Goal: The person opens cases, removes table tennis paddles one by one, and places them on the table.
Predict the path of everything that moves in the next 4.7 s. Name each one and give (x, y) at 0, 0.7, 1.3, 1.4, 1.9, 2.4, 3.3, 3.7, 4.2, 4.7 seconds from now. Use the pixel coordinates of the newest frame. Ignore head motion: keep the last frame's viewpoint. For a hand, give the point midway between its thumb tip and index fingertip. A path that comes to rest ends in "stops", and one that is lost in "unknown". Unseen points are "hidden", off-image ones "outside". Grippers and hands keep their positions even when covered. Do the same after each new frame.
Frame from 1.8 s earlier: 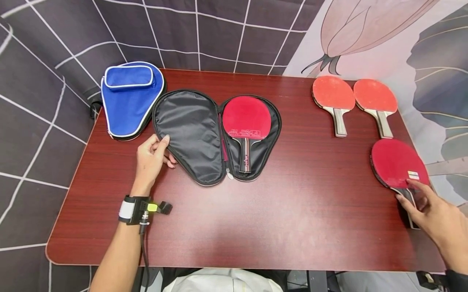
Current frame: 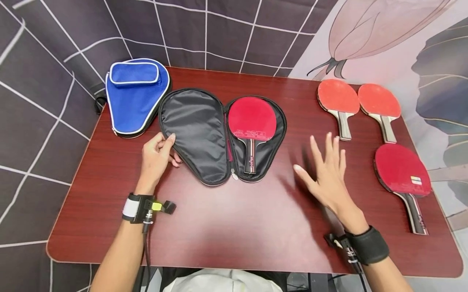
red table tennis paddle with dark handle: (252, 127) (252, 127) (252, 127) (252, 127) (253, 128) (260, 130) (315, 159) (335, 171) (344, 173) (352, 173)
right hand: (307, 156) (260, 141) (241, 136) (243, 135) (252, 137) (262, 141) (318, 176) (338, 189) (348, 191) (355, 192)

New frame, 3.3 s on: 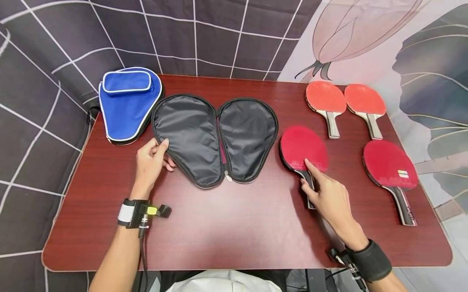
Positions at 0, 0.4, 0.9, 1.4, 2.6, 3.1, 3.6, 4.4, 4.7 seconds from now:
red table tennis paddle with dark handle: (305, 157) (324, 168) (334, 170) (341, 170) stops
magenta paddle case with black lining: (216, 140) (216, 140) (216, 140) (216, 139) (216, 138) (216, 139) (217, 138) (221, 134) (237, 134)
left hand: (168, 147) (168, 146) (168, 146) (169, 145) (167, 146) (168, 143) (165, 146) (175, 121) (220, 103)
right hand: (309, 173) (328, 185) (338, 186) (345, 187) (323, 150) (295, 127) (279, 121) (280, 128) (278, 129)

